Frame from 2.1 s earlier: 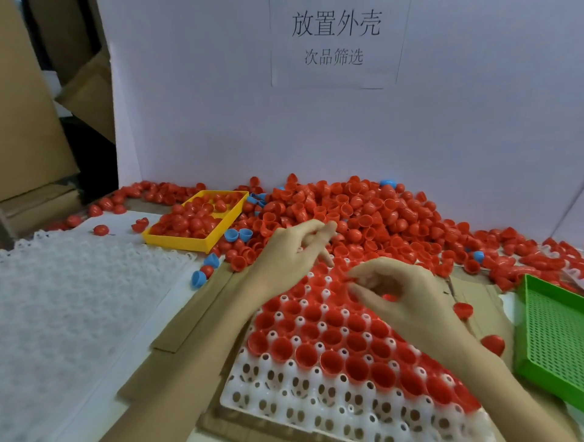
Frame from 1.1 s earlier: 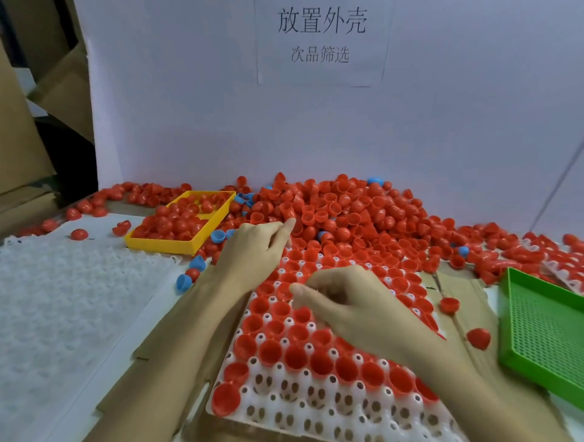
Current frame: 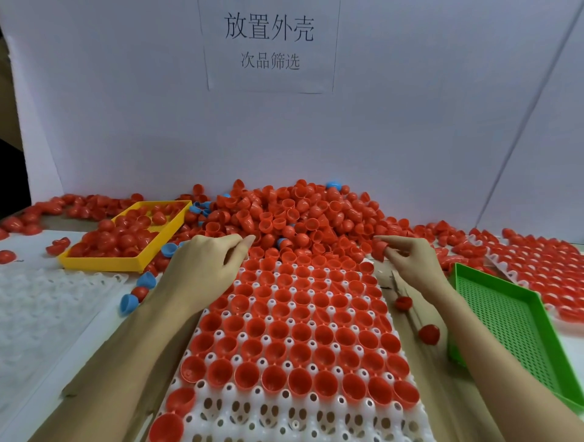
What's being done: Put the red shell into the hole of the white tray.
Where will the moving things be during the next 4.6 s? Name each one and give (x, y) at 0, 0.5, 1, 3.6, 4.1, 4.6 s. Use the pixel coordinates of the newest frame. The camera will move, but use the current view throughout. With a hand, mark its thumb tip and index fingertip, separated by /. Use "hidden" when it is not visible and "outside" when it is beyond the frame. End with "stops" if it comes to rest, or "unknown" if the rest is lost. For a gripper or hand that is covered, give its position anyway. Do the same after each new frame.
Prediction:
pair of red shells: (379, 250) (341, 246) (316, 265) hidden (194, 433) (194, 433)
left hand: (250, 238)/(243, 262) (297, 267)/(299, 234) (282, 260)/(280, 245) unknown
right hand: (381, 244)/(376, 237) (341, 244)/(332, 246) (323, 258)/(306, 260) unknown

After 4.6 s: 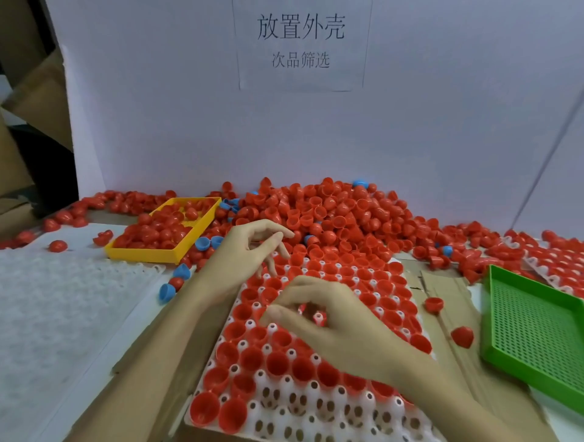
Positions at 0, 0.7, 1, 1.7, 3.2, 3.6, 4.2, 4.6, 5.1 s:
pair of red shells: hidden (394, 247) (397, 234) (344, 270) hidden (261, 421) stops
pair of red shells: hidden hidden hidden hidden hidden hidden (418, 254) (397, 240) (337, 266)
left hand: (280, 235)/(294, 237) (275, 233)/(288, 237) (277, 237)/(289, 242) (345, 280)/(344, 250) unknown
right hand: (291, 290)/(282, 301) (394, 261)/(389, 249) (391, 241)/(390, 239) (356, 267)/(334, 243) unknown

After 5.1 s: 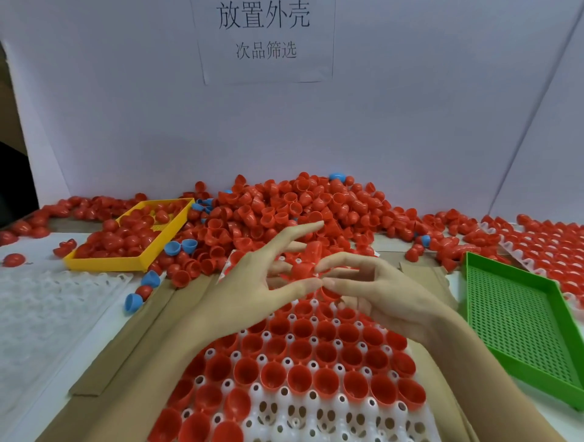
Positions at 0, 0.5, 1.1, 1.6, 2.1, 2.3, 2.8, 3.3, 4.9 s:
pair of red shells: (308, 264) (341, 269) (323, 290) (269, 426) (264, 435) stops
left hand: (320, 281)/(321, 222) (238, 231)/(219, 199) (241, 234)/(237, 248) (245, 237)/(240, 250) (241, 239)/(239, 249) (243, 240)/(240, 249) (239, 245)/(235, 255) (242, 240)/(238, 250) unknown
right hand: (324, 284)/(313, 272) (345, 267)/(336, 247) (323, 289)/(322, 286) (261, 417)/(265, 415) (256, 382)/(289, 385) (332, 241)/(332, 251) (374, 249)/(360, 239) (376, 235)/(373, 240) unknown

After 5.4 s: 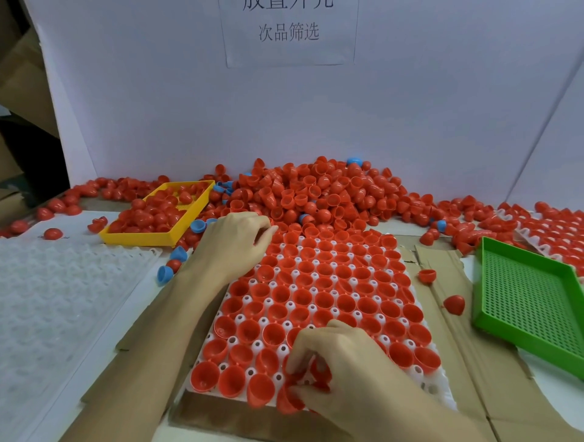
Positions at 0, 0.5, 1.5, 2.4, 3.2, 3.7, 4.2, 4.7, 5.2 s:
pair of red shells: hidden hidden (428, 241) (341, 246) hidden hidden (348, 403) stops
pair of red shells: hidden hidden hidden hidden hidden hidden hidden (359, 222) (373, 213)

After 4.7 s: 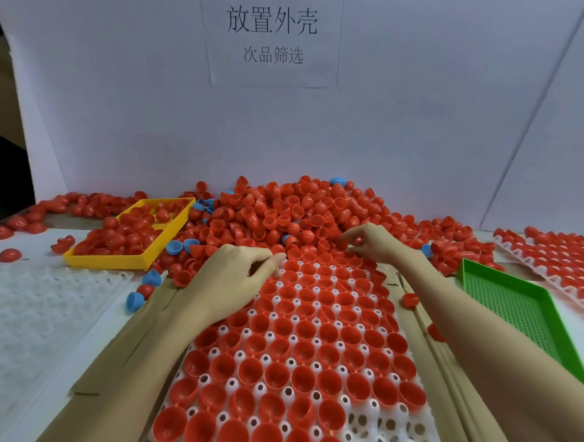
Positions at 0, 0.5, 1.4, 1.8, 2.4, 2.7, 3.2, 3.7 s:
pair of red shells: (342, 242) (356, 235) (314, 292) (367, 395) outside outside hidden hidden
pair of red shells: hidden hidden hidden hidden hidden hidden (356, 226) (362, 242)
left hand: (282, 253)/(281, 278) (283, 255)/(283, 270) (314, 287)/(326, 262) unknown
right hand: (350, 251)/(340, 240) (361, 234)/(356, 227) (326, 298)/(315, 281) (370, 396)/(367, 388) outside/(359, 427) (355, 283)/(358, 291) (357, 243)/(348, 214) (365, 246)/(359, 242)

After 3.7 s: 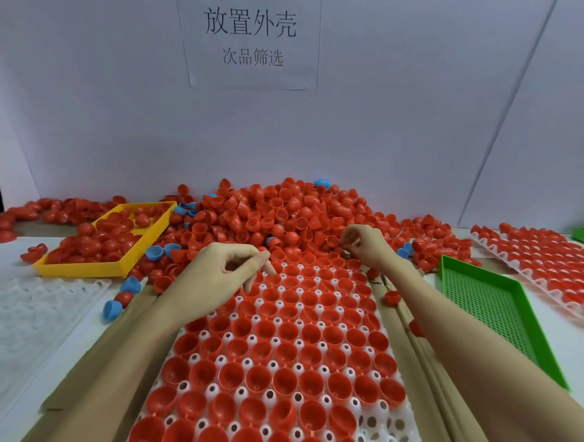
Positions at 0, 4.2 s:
pair of red shells: (345, 242) outside
left hand: (268, 252)/(276, 274) (293, 290)/(304, 301)
right hand: (348, 246)/(343, 242) (361, 272)/(361, 276)

